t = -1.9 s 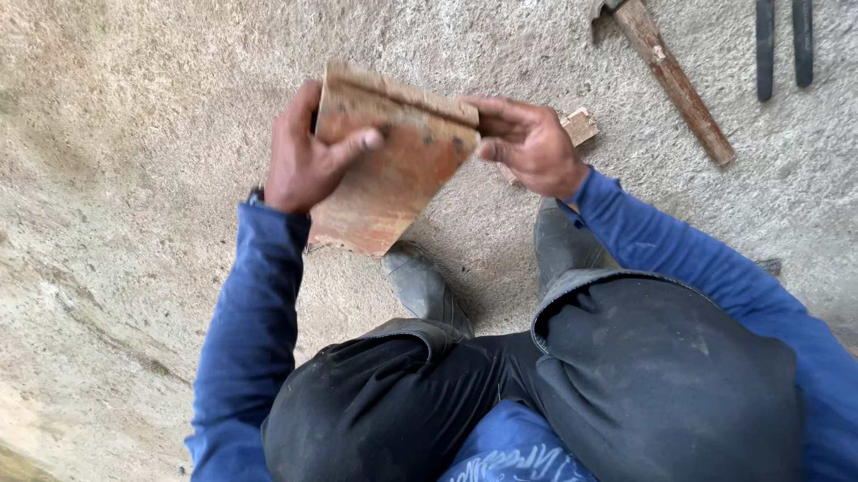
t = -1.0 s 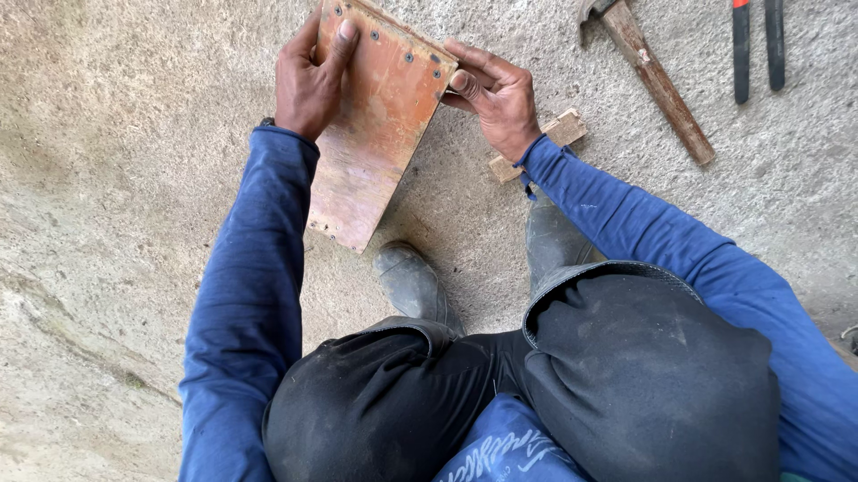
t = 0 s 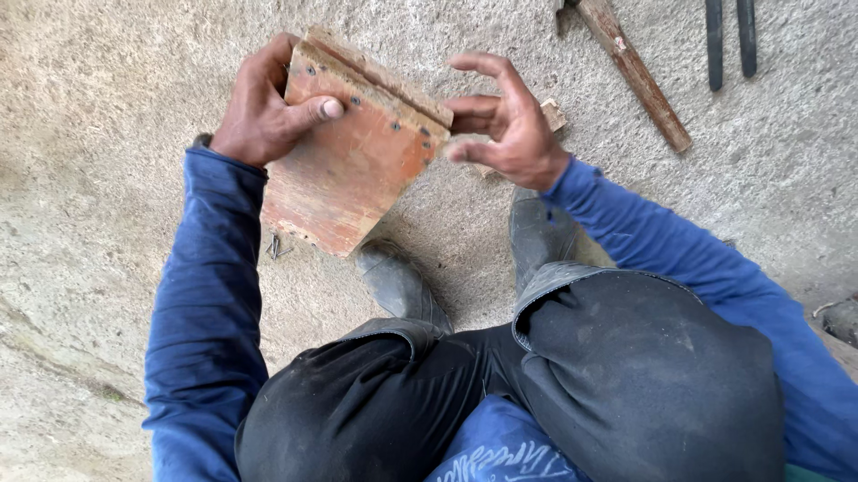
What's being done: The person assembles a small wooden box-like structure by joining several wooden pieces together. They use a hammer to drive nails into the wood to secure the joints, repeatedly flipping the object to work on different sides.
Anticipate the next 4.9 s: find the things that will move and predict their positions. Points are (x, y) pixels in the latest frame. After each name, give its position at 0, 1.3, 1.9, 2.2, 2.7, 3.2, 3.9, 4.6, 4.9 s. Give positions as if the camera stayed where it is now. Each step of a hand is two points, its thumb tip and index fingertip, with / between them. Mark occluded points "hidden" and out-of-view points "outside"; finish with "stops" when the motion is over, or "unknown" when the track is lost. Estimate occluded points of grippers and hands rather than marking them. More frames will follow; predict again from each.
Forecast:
orange plywood panel with attached wooden pieces: (346, 154) (363, 139) (368, 137) (377, 136) (374, 126) stops
small wooden block: (536, 131) (440, 62) (447, 58) (451, 58) (446, 59) stops
left hand: (340, 114)/(325, 58) (394, 81)/(380, 69) (399, 82)/(379, 74) (410, 82)/(379, 52) (406, 72)/(380, 24) (408, 64)/(382, 30) (400, 73)/(378, 32) stops
right hand: (461, 151)/(463, 77) (463, 96)/(462, 88) (470, 121)/(464, 83) stops

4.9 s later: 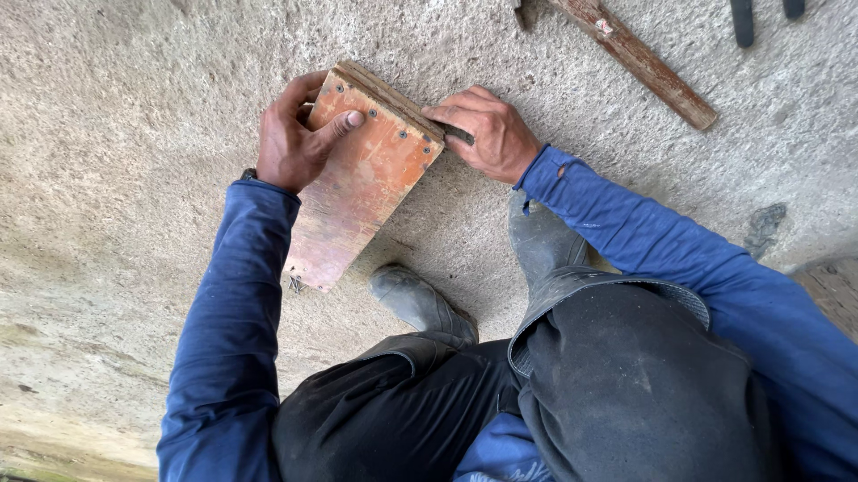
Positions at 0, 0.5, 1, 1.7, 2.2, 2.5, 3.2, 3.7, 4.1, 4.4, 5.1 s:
left hand: (359, 120)/(330, 77) (359, 120)/(330, 77) (360, 117)/(337, 80) (378, 115)/(341, 70) (381, 115)/(348, 73) (380, 117)/(350, 77) (375, 127)/(350, 72) (372, 131)/(342, 72) (370, 132)/(338, 74) (368, 129)/(337, 73) (376, 124)/(345, 74)
right hand: (448, 143)/(427, 110) (448, 143)/(426, 110) (449, 134)/(429, 112) (461, 133)/(435, 107) (434, 157)/(430, 103) (443, 156)/(442, 117) (451, 158)/(461, 123) (436, 164)/(445, 130) (437, 167)/(448, 131) (437, 164)/(447, 133) (434, 154)/(446, 121)

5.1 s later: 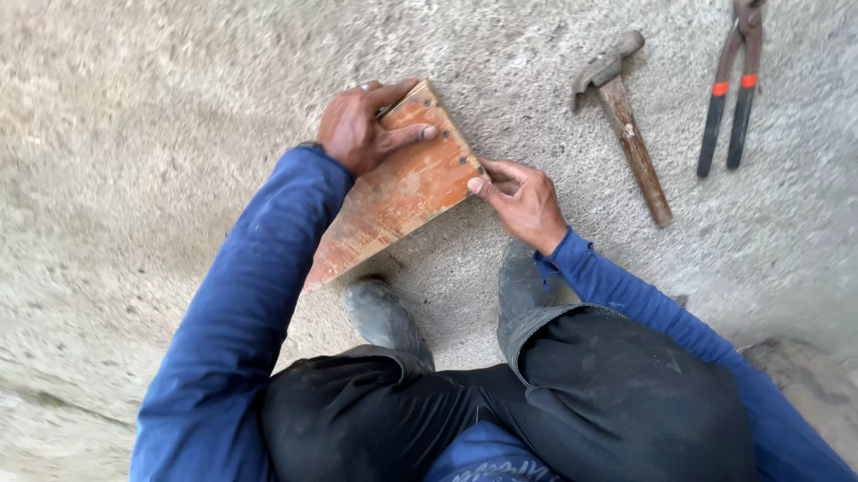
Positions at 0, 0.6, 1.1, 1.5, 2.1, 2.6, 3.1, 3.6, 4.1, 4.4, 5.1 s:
orange plywood panel with attached wooden pieces: (375, 190) (361, 190) (349, 194) (373, 177) (359, 190) (348, 195) (353, 189) (352, 195) (358, 184) stops
claw hammer with wooden handle: (626, 127) (626, 127) (626, 127) (626, 127) (626, 127) (626, 127) (626, 127) (626, 127) (628, 118) (641, 106) (529, 181)
metal nail: hidden hidden (251, 276) (251, 276) (314, 212) (386, 138) (423, 107) (430, 120) (449, 114) stops
left hand: (436, 139)/(411, 84) (440, 174)/(386, 90) (455, 187)/(410, 104) (344, 202)/(319, 180) (251, 261)/(246, 261) (388, 145)/(374, 138) (428, 114)/(410, 101) (433, 127)/(427, 118) (444, 120)/(440, 108) stops
right hand: (472, 182)/(481, 157) (469, 165)/(482, 147) (456, 182)/(452, 158) (462, 168)/(459, 150) (457, 170)/(452, 156) (448, 178)/(461, 150) (448, 180)/(458, 149) (448, 184)/(458, 147) (605, 145)/(640, 120) (640, 140)/(658, 135) (535, 222)/(553, 211)

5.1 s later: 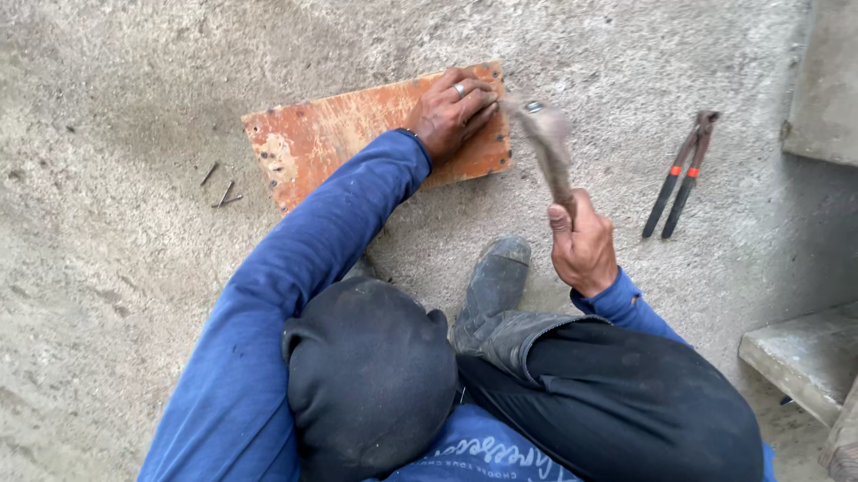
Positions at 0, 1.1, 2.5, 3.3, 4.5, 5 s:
claw hammer with wooden handle: (554, 171) (532, 205) (566, 170) (520, 200) (576, 172) (536, 194)
left hand: (491, 105)/(492, 92) (484, 112)/(489, 96) (441, 100)/(425, 75) (487, 111)/(484, 101) (494, 105)/(488, 97) (447, 139)/(415, 64)
right hand: (551, 205)/(560, 208) (532, 228)/(542, 233) (561, 202)/(558, 208) (522, 227)/(535, 230) (573, 201)/(570, 212) (549, 223)/(552, 227)

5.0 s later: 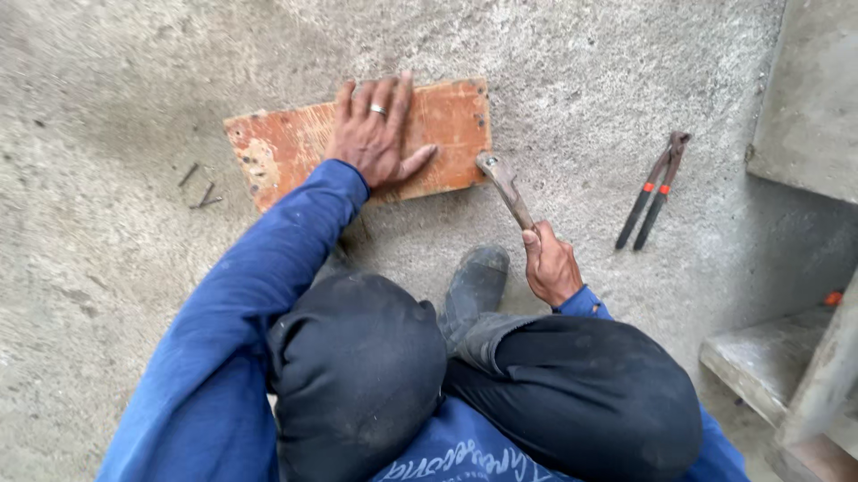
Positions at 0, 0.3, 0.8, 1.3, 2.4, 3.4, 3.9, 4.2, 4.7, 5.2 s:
orange plywood panel with attached wooden pieces: (362, 143) (363, 145) (366, 147) (364, 147) (365, 144) (365, 142) (380, 146) (384, 148) (382, 178) (380, 192)
claw hammer with wooden handle: (516, 205) (570, 186) (542, 185) (646, 243) (560, 173) (550, 221) (523, 223) (523, 218) (516, 218) (550, 164)
left hand: (431, 148)/(401, 73) (433, 146)/(401, 75) (433, 146)/(401, 73) (433, 145)/(402, 72) (433, 143)/(401, 70) (434, 121)/(408, 68) (455, 126)/(433, 76) (456, 129)/(436, 83) (461, 178)/(455, 102) (457, 219)/(459, 138)
right hand: (528, 233)/(531, 237) (559, 219)/(551, 214) (553, 217)/(545, 222) (560, 224)/(556, 211) (553, 215)/(547, 206) (547, 239)/(529, 256) (517, 242)/(505, 257) (521, 236)/(503, 253) (536, 216)/(503, 244) (540, 189)/(538, 190)

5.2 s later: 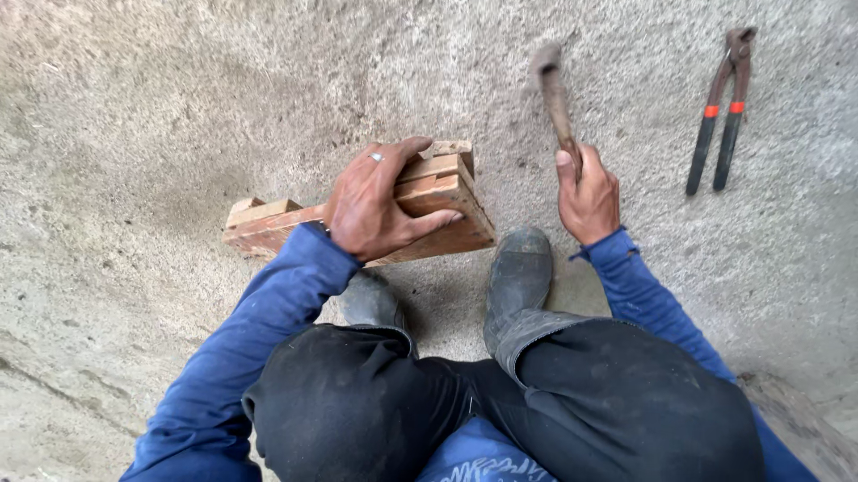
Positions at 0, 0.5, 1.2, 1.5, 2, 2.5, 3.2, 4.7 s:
orange plywood panel with attached wooden pieces: (362, 217) (342, 288) (330, 323) (337, 319) (334, 312) (329, 319) (312, 298) (320, 169)
small wooden block: (456, 154) (425, 278) (404, 296) (398, 316) (468, 184) (483, 190) stops
claw hammer with wooden handle: (562, 123) (530, 179) (530, 179) (530, 179) (530, 179) (530, 179) (530, 237) (567, 166)
left hand: (452, 220)/(425, 139) (402, 337)/(379, 244) (377, 393)/(343, 295) (370, 396)/(329, 301) (382, 374)/(346, 291) (364, 355)/(335, 315) (343, 326)/(291, 308) (402, 106)/(358, 82)
right hand: (557, 154)/(562, 153) (448, 269)/(412, 245) (429, 301)/(404, 283) (417, 319)/(391, 305) (470, 188)/(482, 190) (504, 172)/(531, 153) (574, 267)/(562, 260) (577, 164)/(567, 184)

